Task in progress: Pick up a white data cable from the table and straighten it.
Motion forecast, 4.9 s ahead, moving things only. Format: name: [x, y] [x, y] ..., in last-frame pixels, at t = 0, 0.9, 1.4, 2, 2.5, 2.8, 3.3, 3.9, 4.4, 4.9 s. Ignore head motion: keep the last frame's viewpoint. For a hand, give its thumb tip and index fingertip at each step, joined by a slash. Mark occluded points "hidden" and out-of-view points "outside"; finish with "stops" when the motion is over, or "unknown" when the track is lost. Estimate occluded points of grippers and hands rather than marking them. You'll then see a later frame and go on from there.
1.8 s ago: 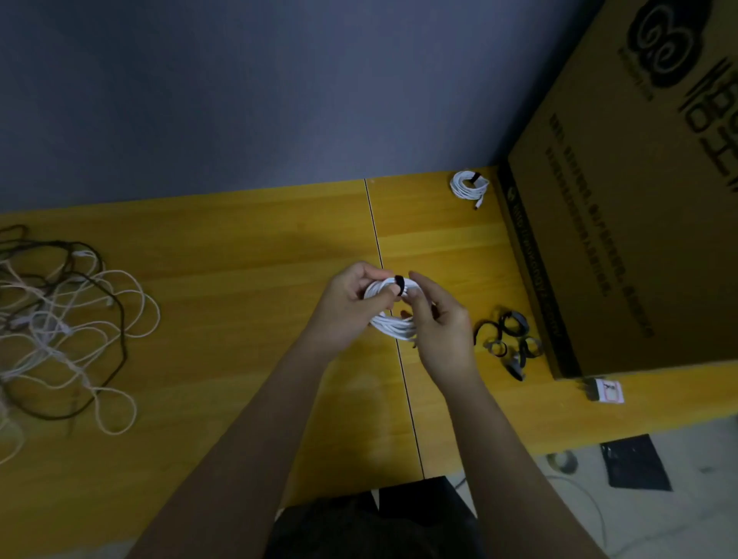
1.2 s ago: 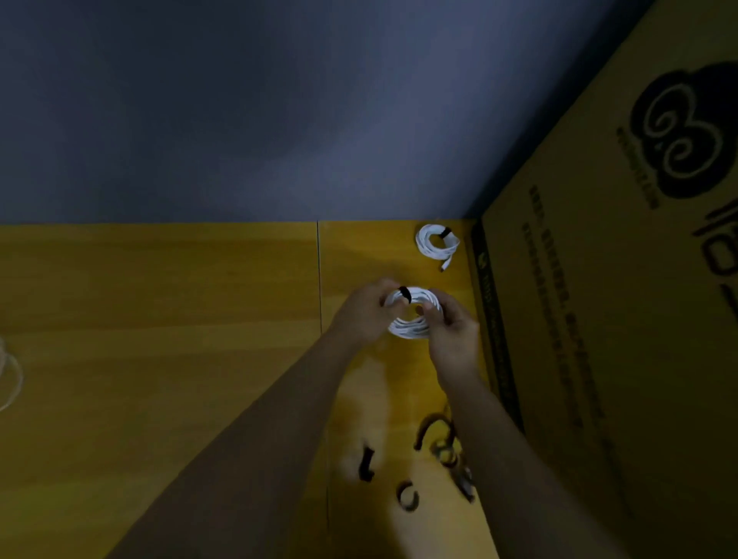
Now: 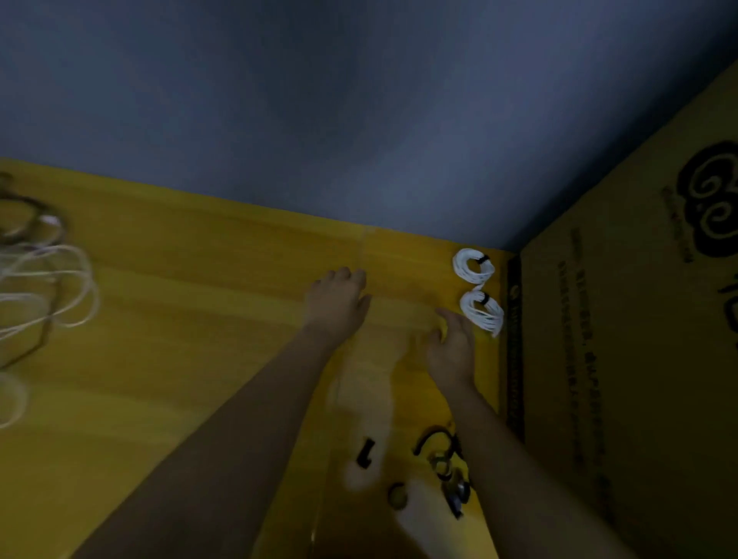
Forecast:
left hand: [369, 288]/[359, 279] outside outside outside outside outside outside outside outside outside
right hand: [437, 326]/[438, 308] outside outside outside outside outside outside outside outside outside

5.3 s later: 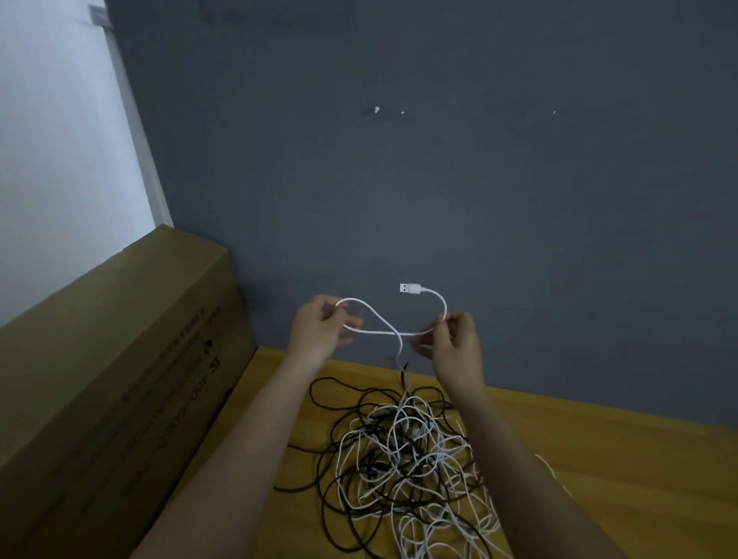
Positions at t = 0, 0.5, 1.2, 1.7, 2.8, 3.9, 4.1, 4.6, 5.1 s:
white data cable: [394, 330] [403, 297] [345, 282] [274, 362] [263, 418] [275, 391] [291, 374] [307, 411] [360, 191]
left hand: [339, 307]/[348, 306] [367, 296]/[381, 262] [318, 221]/[339, 230] [268, 291]/[270, 273] [256, 376]/[261, 393] [272, 369]/[270, 387] [298, 377]/[297, 392] [300, 421]/[289, 434] [320, 207]/[294, 231]
right hand: [441, 317]/[436, 323] [433, 256]/[427, 257] [351, 317]/[337, 336] [281, 406]/[287, 434] [287, 443]/[277, 449] [300, 438]/[296, 453] [276, 457]/[278, 450] [339, 434]/[337, 439] [398, 216]/[376, 234]

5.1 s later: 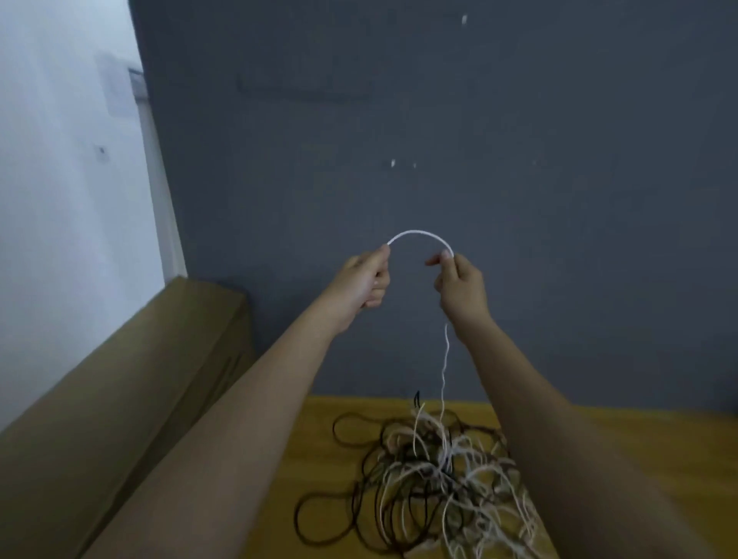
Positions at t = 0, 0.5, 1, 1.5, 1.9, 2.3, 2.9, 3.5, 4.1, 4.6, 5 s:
white data cable: [417, 233] [387, 228] [342, 342] [356, 424] [325, 440] [371, 480] [356, 406] [380, 414] [415, 238] [352, 316] [331, 358]
left hand: [385, 248]/[372, 270] [371, 188]/[361, 225] [361, 341]/[356, 363] [355, 393]/[355, 439] [335, 419]/[337, 434] [367, 477]/[354, 511] [366, 393]/[371, 406] [404, 430]/[380, 432] [379, 259]/[368, 284] [333, 276]/[338, 305] [350, 355]/[344, 385]
right hand: [445, 252]/[427, 267] [413, 243]/[403, 250] [361, 418]/[358, 426] [377, 418]/[363, 428] [326, 539]/[329, 536] [371, 481]/[376, 484] [368, 484]/[366, 475] [396, 458]/[392, 468] [477, 265]/[447, 268] [395, 349]/[398, 372] [353, 423]/[359, 425]

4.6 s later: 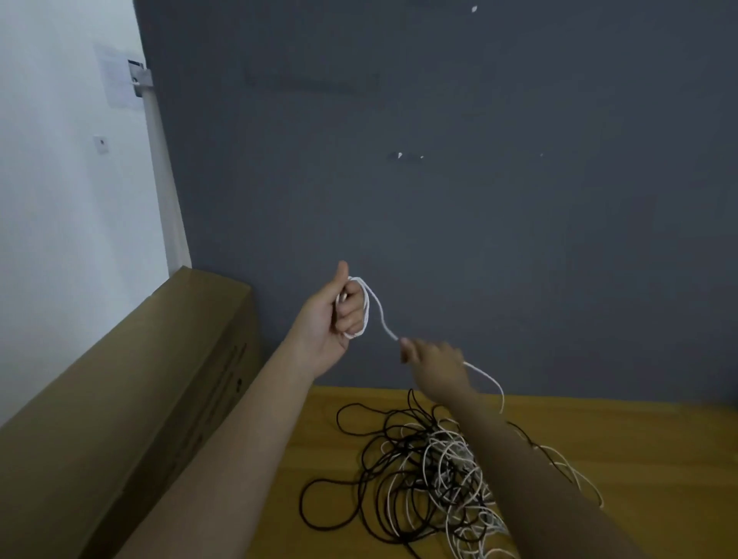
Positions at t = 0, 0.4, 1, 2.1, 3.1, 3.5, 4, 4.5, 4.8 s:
white data cable: [361, 304] [340, 346] [347, 378] [378, 276] [312, 381] [350, 453] [359, 437] [338, 405] [346, 418]
left hand: [344, 263]/[350, 293] [359, 344]/[353, 374] [351, 355]/[364, 374] [375, 248]/[380, 292] [334, 374]/[333, 405] [361, 445]/[354, 480] [363, 406]/[353, 443] [341, 389]/[353, 403] [360, 423]/[350, 441]
right hand: [403, 338]/[405, 361] [363, 411]/[368, 413] [355, 432]/[345, 438] [426, 224]/[415, 236] [346, 463]/[341, 469] [371, 447]/[366, 445] [363, 441]/[349, 451] [349, 485]/[355, 492] [356, 487]/[357, 483]

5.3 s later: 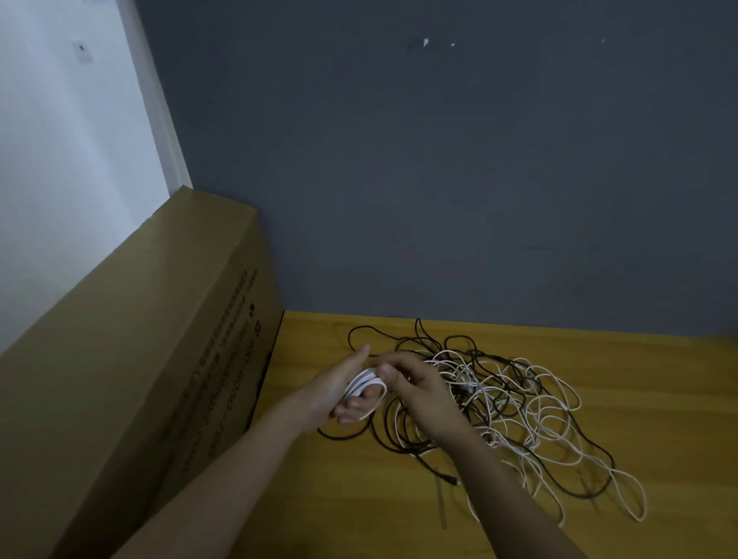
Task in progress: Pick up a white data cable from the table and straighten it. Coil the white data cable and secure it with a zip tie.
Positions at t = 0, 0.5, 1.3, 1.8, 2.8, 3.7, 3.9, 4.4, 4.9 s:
white data cable: [366, 388] [371, 389] [424, 397] [594, 452] outside outside outside outside outside
left hand: [372, 343]/[368, 396] [376, 334]/[377, 387] [422, 360]/[434, 383] [594, 408]/[583, 418] outside outside outside outside outside
right hand: [377, 366]/[370, 366] [387, 347]/[373, 382] [437, 376]/[426, 387] [608, 414]/[593, 428] outside outside outside outside outside

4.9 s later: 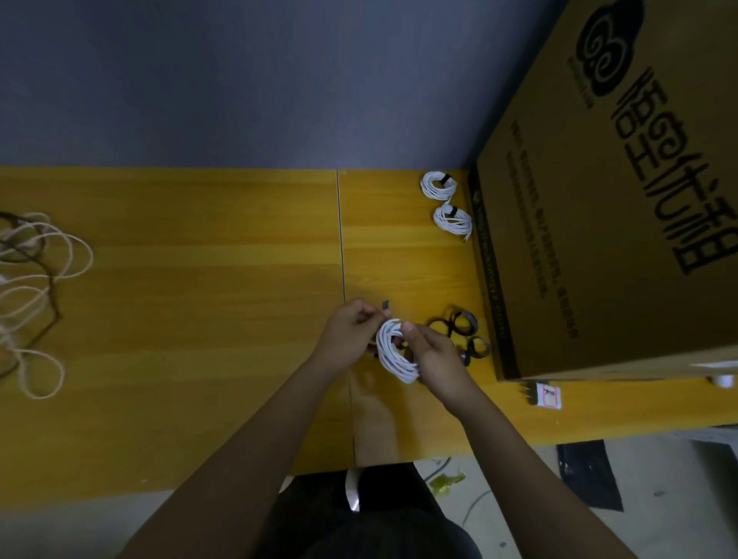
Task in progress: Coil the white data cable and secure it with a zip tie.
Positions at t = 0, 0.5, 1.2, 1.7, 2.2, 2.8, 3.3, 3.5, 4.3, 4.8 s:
white data cable: [397, 350] [359, 350] [362, 294] [372, 277] [370, 284] [381, 284] [393, 288] [389, 296] [381, 313] [383, 320]
black cable tie: [385, 308] [360, 313] [371, 264] [382, 242] [381, 242] [394, 249] [405, 250] [402, 257] [408, 281] [403, 283]
left hand: [387, 310]/[380, 321] [357, 311]/[368, 317] [364, 265]/[375, 258] [372, 244]/[386, 229] [380, 242]/[395, 230] [395, 243]/[409, 238] [398, 249]/[417, 247] [399, 249]/[420, 255] [400, 278]/[427, 267] [397, 296]/[420, 277]
right hand: [403, 323]/[388, 340] [368, 319]/[353, 331] [382, 262]/[385, 247] [383, 264]/[383, 259] [400, 245]/[382, 257] [403, 243]/[403, 248] [413, 238]/[411, 249] [408, 244]/[411, 253] [402, 281]/[410, 275] [407, 275]/[410, 279]

